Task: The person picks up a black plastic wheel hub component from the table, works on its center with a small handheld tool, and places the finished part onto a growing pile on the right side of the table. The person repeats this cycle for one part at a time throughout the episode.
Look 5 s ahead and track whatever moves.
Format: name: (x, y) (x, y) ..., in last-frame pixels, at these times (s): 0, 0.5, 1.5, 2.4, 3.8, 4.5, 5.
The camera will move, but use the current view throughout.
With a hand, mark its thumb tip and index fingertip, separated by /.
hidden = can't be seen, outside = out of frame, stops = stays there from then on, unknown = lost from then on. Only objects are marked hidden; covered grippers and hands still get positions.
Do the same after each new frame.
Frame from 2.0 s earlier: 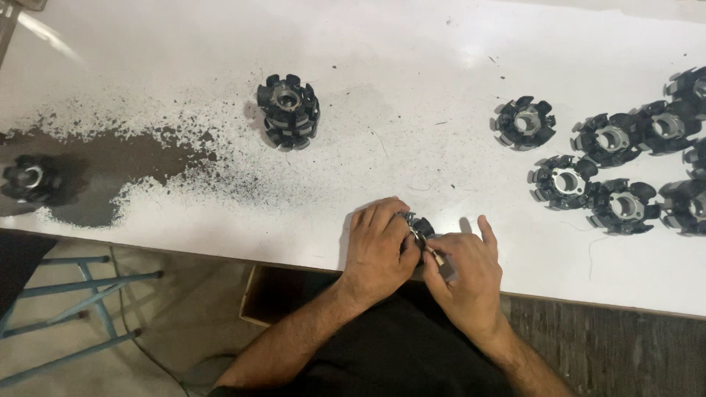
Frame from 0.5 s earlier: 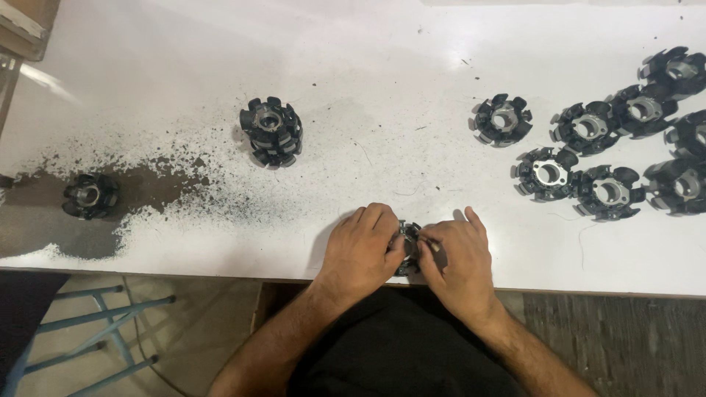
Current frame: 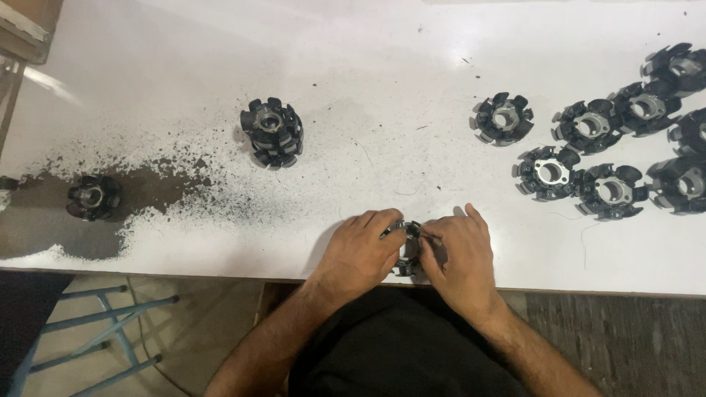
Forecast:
small handheld tool: (428, 235) (429, 237) (435, 252) (423, 256) (352, 258) (483, 237) (445, 249)
black plastic wheel hub: (404, 247) (404, 249) (409, 251) (411, 252) (487, 158) stops
black plastic wheel hub: (268, 119) (268, 119) (268, 119) (268, 119) (309, 201) (405, 251) (409, 253)
black plastic wheel hub: (272, 138) (272, 138) (272, 138) (272, 138) (316, 209) (306, 203) (306, 203)
left hand: (398, 249)/(403, 237) (402, 255)/(405, 241) (406, 254)/(405, 244) (404, 258)/(397, 244) (314, 243)/(328, 159) (428, 282)/(416, 213) (402, 260)/(390, 256)
right hand: (423, 243)/(426, 232) (424, 242)/(428, 232) (425, 251)/(431, 241) (420, 262)/(422, 250) (360, 270)/(356, 263) (478, 242)/(490, 224) (436, 246)/(441, 236)

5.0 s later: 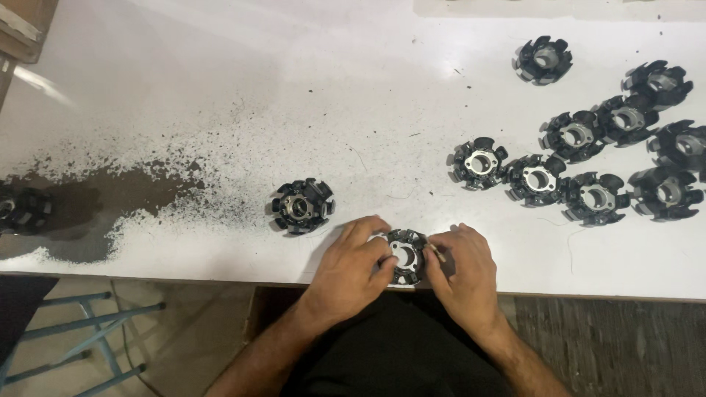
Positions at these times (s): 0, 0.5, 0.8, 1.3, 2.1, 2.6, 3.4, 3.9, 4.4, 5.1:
small handheld tool: (437, 253) (446, 262) (433, 271) stops
left hand: (395, 264)/(383, 260) (415, 265)/(407, 245) (407, 259)/(403, 249) (409, 256)/(402, 252) (407, 256)/(404, 248) (407, 254)/(406, 246) (403, 255)/(399, 248) (405, 261)/(397, 252) (403, 265)/(401, 257) (402, 256)/(398, 252)
right hand: (428, 250)/(433, 240) (434, 260)/(443, 247) (425, 272)/(429, 260) stops

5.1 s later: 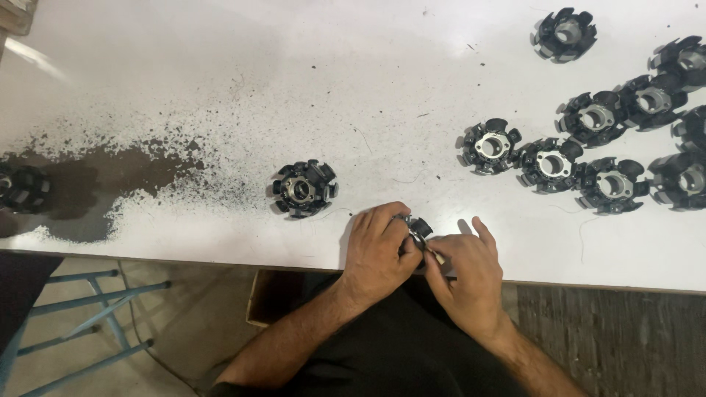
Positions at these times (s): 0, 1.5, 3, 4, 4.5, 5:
small handheld tool: (436, 256) (437, 243) (423, 250) (456, 246) (432, 251) (430, 251)
black plastic wheel hub: (407, 239) (405, 241) (407, 244) (519, 209) stops
black plastic wheel hub: (303, 187) (303, 187) (303, 187) (402, 236) stops
left hand: (407, 240)/(402, 236) (400, 234)/(402, 222) (400, 244)/(400, 233) (419, 263)/(408, 219) (405, 239)/(404, 227) (402, 239)/(400, 230)
right hand: (428, 256)/(433, 245) (427, 245)/(431, 233) (420, 255)/(423, 245) (451, 249)/(461, 237) (424, 249)/(432, 237) (422, 250)/(426, 239)

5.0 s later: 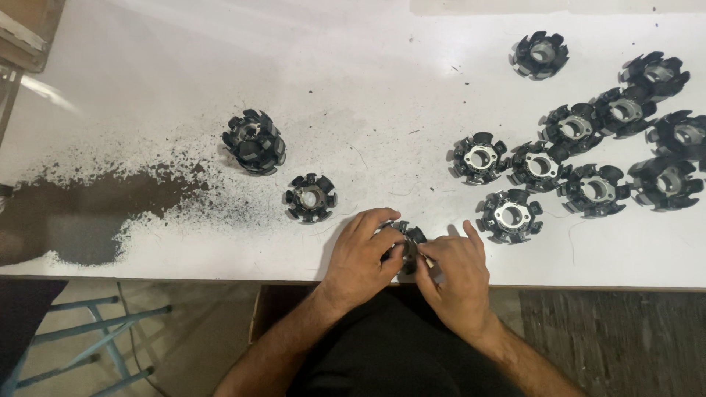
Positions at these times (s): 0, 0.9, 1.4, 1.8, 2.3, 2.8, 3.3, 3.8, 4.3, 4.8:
small handheld tool: (427, 259) (423, 261) (434, 252) (434, 248) (436, 256) (431, 261) (443, 254) (498, 219) (419, 245) (417, 257)
black plastic wheel hub: (402, 247) (401, 247) (403, 250) (403, 249) (410, 253) (408, 254) (423, 252) (564, 214) stops
black plastic wheel hub: (310, 198) (310, 198) (310, 198) (310, 198) (310, 198) (310, 198) (310, 198) (377, 235) (384, 244) (390, 244)
left hand: (400, 249)/(398, 241) (402, 247)/(399, 237) (401, 244)/(392, 229) (398, 241)/(398, 223) (403, 243)/(401, 233) (398, 252)/(396, 242) (396, 250)/(391, 233) (404, 259)/(375, 221) (361, 256)/(355, 249) (392, 245)/(387, 234)
right hand: (420, 259)/(423, 248) (418, 262)/(420, 252) (429, 250)/(435, 242) (427, 247)/(432, 239) (427, 253)/(433, 244) (424, 261)/(426, 251) (433, 253)/(436, 242) (492, 226)/(503, 219) (411, 245)/(416, 235) (412, 258)/(414, 244)

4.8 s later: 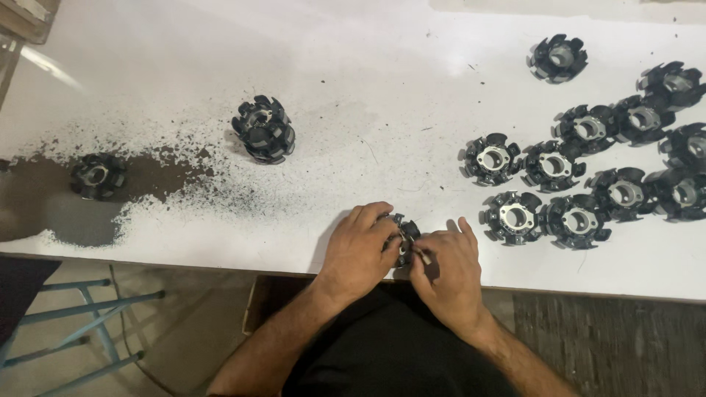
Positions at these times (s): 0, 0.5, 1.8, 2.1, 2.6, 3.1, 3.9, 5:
black plastic wheel hub: (396, 241) (397, 242) (398, 242) (399, 243) (404, 247) (405, 248) (406, 250) (445, 177)
black plastic wheel hub: (260, 118) (260, 118) (260, 118) (260, 118) (260, 118) (260, 118) (260, 118) (267, 139)
black plastic wheel hub: (266, 137) (266, 137) (266, 137) (266, 137) (266, 137) (266, 137) (266, 137) (274, 154)
left hand: (398, 242)/(394, 231) (402, 244)/(397, 238) (394, 239)/(395, 224) (394, 233)/(398, 221) (396, 240)/(397, 231) (399, 241)/(397, 233) (395, 247)/(395, 239) (275, 174)/(262, 104)

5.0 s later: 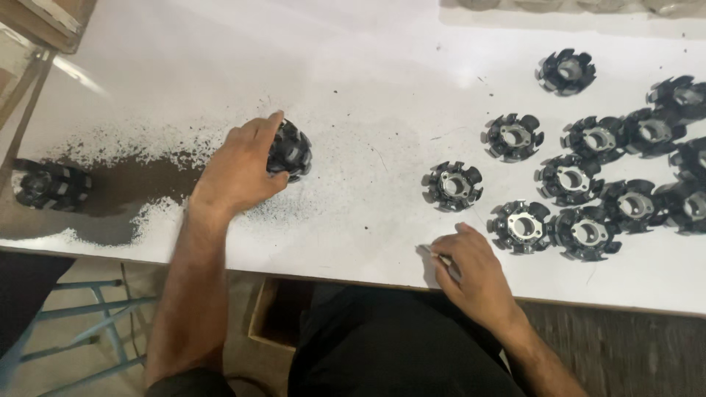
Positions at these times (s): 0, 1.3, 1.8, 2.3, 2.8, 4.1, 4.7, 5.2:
small handheld tool: (439, 257) (429, 254) (429, 264) (425, 264) (426, 264) (427, 267) (425, 263) (471, 206)
black plastic wheel hub: (280, 146) (396, 250) (403, 252) (402, 250) (402, 249) (407, 255) (408, 255) (452, 207)
black plastic wheel hub: (287, 160) (303, 168) stops
left hand: (287, 179)/(277, 112) (374, 269)/(365, 243) (403, 254)/(399, 243) (406, 259)/(404, 250) (402, 251)/(399, 242) (398, 246)/(398, 236) (395, 255)/(393, 244) (326, 183)/(276, 136)
right hand: (433, 261)/(435, 248) (423, 255)/(428, 245) (423, 264)/(428, 252) (417, 265)/(421, 254) (420, 264)/(423, 255) (420, 267)/(423, 256) (416, 265)/(418, 253) (466, 206)/(467, 198)

